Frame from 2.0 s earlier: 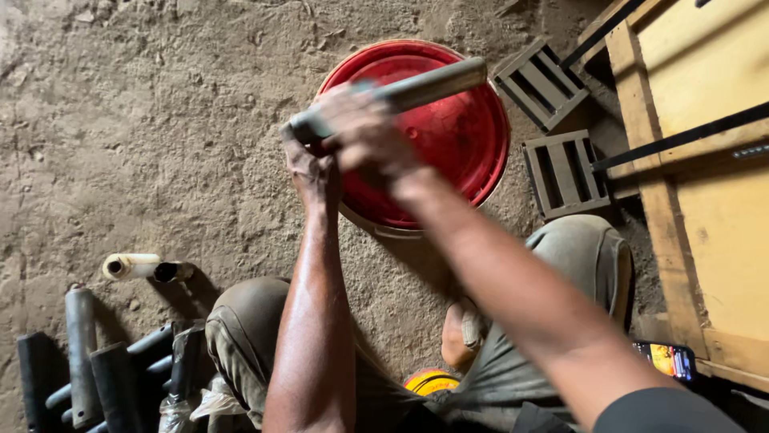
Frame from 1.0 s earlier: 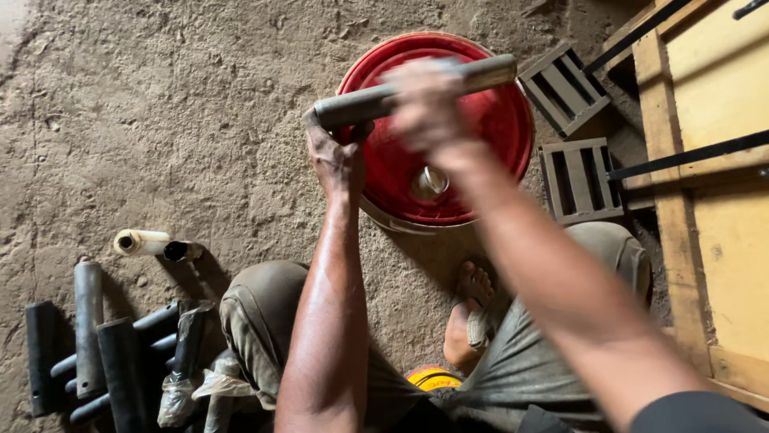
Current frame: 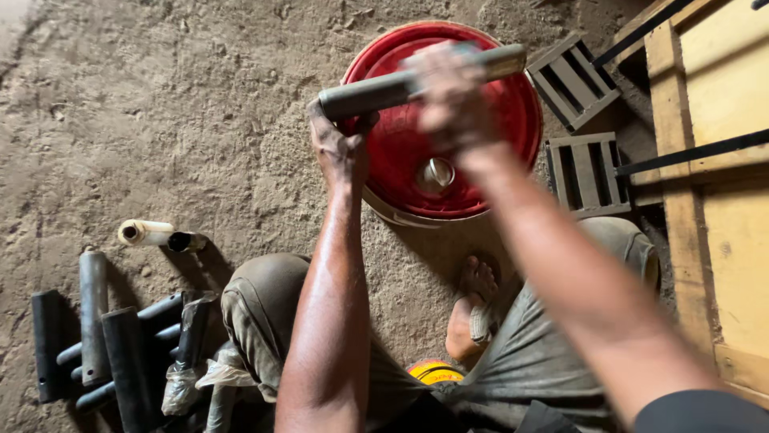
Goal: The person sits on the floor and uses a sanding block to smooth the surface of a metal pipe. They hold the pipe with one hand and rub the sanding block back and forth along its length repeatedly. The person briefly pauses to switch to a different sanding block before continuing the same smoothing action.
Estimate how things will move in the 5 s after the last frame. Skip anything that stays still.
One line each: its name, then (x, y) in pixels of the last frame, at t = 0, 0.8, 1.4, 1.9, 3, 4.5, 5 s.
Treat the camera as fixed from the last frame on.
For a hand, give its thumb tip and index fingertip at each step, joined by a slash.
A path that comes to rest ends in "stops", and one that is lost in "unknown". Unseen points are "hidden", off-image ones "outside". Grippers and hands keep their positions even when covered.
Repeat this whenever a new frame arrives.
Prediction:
blue sanding block: (442, 64) (516, 49) (511, 49) (472, 59) (374, 93) (492, 57) (395, 81)
right hand: (406, 84)/(402, 76) (494, 48)/(487, 52) (480, 49)/(479, 62) (447, 67)/(442, 77) (343, 116)/(351, 89) (448, 74)/(442, 76) (367, 90)/(365, 88)

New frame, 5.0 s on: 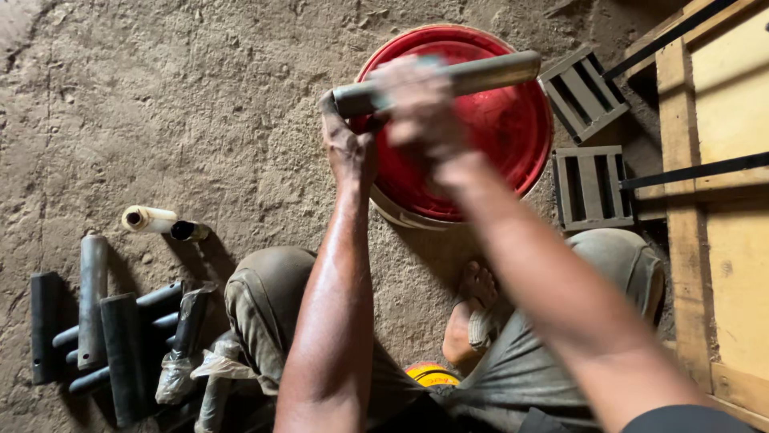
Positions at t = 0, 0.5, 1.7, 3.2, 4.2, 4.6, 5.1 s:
blue sanding block: (406, 79) (364, 92) (380, 86) (446, 77) (385, 91) (529, 60) (473, 71)
left hand: (374, 113)/(338, 95) (334, 104)/(343, 93) (371, 108)/(339, 89) (380, 118)/(340, 99) (366, 116)/(345, 103) (380, 116)/(339, 96) (383, 117)/(337, 90)
right hand: (377, 87)/(376, 84) (359, 93)/(354, 82) (365, 93)/(372, 82) (436, 79)/(433, 84) (383, 91)/(380, 97) (499, 67)/(492, 65) (439, 87)/(431, 79)

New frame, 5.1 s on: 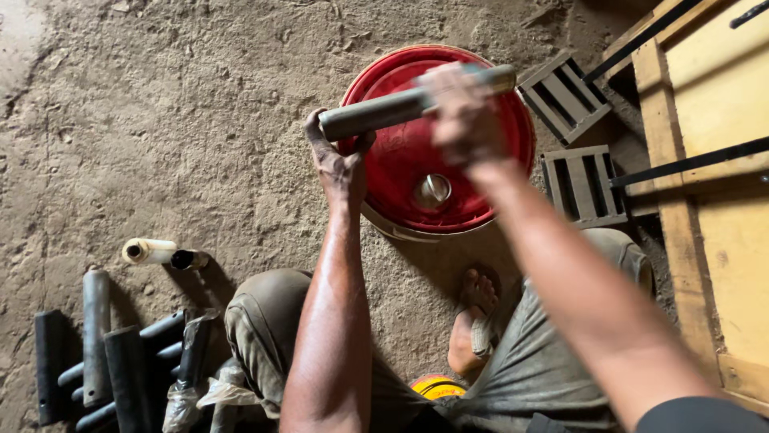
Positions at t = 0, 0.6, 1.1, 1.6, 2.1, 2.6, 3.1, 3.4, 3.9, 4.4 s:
blue sanding block: (452, 83) (426, 88) (349, 118) (383, 99) (495, 73) (491, 73) (398, 92) (489, 72) (508, 70) (408, 90)
right hand: (420, 100)/(412, 93) (418, 96)/(402, 89) (335, 116)/(338, 112) (379, 100)/(376, 101) (452, 78)/(450, 76) (469, 70)/(461, 78) (415, 95)/(415, 103) (458, 81)/(456, 93) (480, 76)/(478, 89) (376, 111)/(372, 106)

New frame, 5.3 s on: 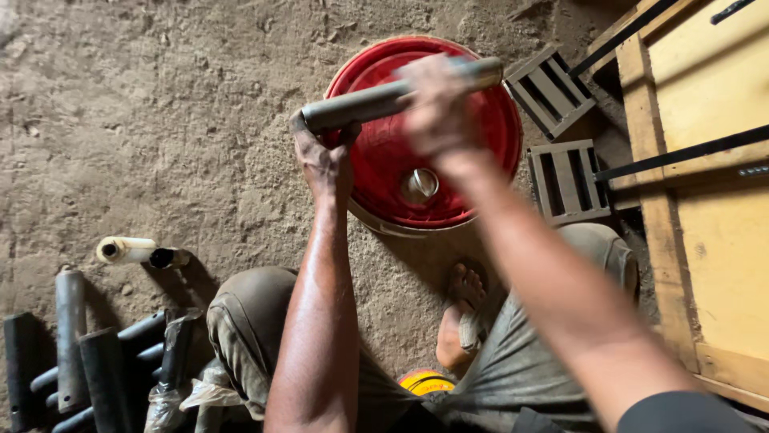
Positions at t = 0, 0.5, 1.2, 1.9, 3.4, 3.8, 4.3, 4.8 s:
blue sanding block: (433, 76) (490, 67) (472, 75) (410, 88) (341, 110) (422, 85) (477, 68) (467, 69)
left hand: (354, 127)/(312, 111) (357, 127)/(314, 111) (357, 129)/(313, 116) (356, 133)/(319, 123) (334, 134)/(328, 125) (349, 128)/(308, 115) (343, 132)/(302, 113) (350, 127)/(305, 113)
right hand: (428, 80)/(420, 88) (476, 71)/(462, 77) (451, 72)/(451, 67) (391, 101)/(392, 110) (335, 119)/(335, 126) (394, 87)/(390, 92) (451, 75)/(444, 71) (445, 76)/(431, 74)

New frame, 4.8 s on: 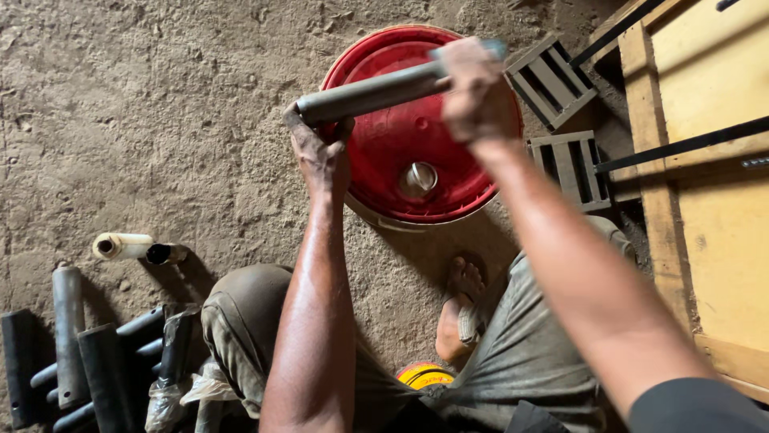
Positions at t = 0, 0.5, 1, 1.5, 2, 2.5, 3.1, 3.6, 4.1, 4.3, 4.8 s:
blue sanding block: (469, 58) (406, 79) (372, 88) (326, 98) (458, 62) (466, 61) (453, 62) (381, 86) (324, 104) (421, 72) (335, 97)
left hand: (348, 119)/(302, 104) (318, 114)/(306, 106) (345, 122)/(305, 102) (333, 121)/(302, 104) (343, 118)/(307, 108) (349, 119)/(297, 111) (347, 123)/(303, 114) (349, 122)/(310, 114) (343, 121)/(307, 111) (348, 123)/(304, 115) (333, 115)/(309, 110)
right hand: (446, 65)/(432, 64) (398, 93)/(391, 84) (378, 92)/(372, 91) (341, 103)/(332, 94) (437, 61)/(433, 77) (451, 64)/(449, 81) (437, 64)/(435, 75) (350, 81)/(357, 82) (303, 129)/(306, 112) (402, 69)/(404, 78) (314, 109)/(318, 99)

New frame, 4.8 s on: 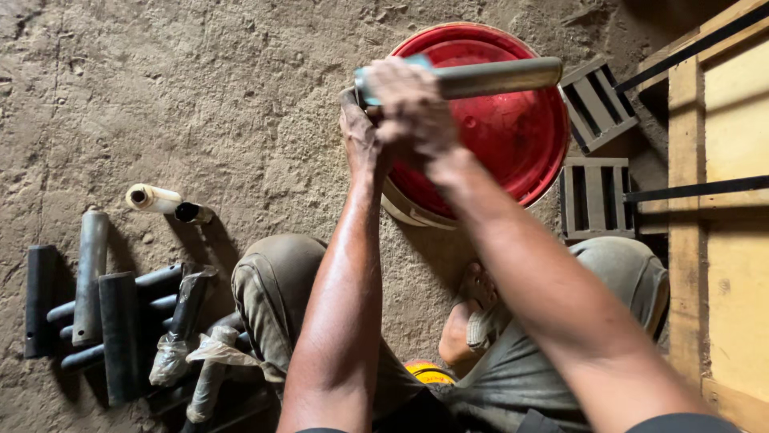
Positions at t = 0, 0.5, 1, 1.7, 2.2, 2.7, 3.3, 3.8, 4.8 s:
gray metal pipe: (458, 81) (461, 77) (449, 79) (459, 83) (454, 78) (428, 80) (426, 91) (429, 92) (451, 92)
blue sanding block: (395, 78) (413, 72) (505, 64) (462, 73) (532, 59) (454, 70) (430, 79) (392, 89) (521, 74)
left hand: (383, 98)/(358, 91) (364, 95)/(367, 92) (387, 105)/(342, 92) (397, 108)/(362, 90) (391, 109)/(334, 92) (372, 105)/(337, 88) (378, 113)/(344, 103) (369, 119)/(341, 105) (397, 118)/(349, 90)
right hand: (374, 88)/(377, 78) (409, 83)/(404, 75) (475, 63)/(465, 66) (437, 78)/(431, 82) (519, 61)/(510, 67) (484, 72)/(475, 62) (409, 94)/(394, 75) (384, 93)/(382, 81) (503, 81)/(492, 86)

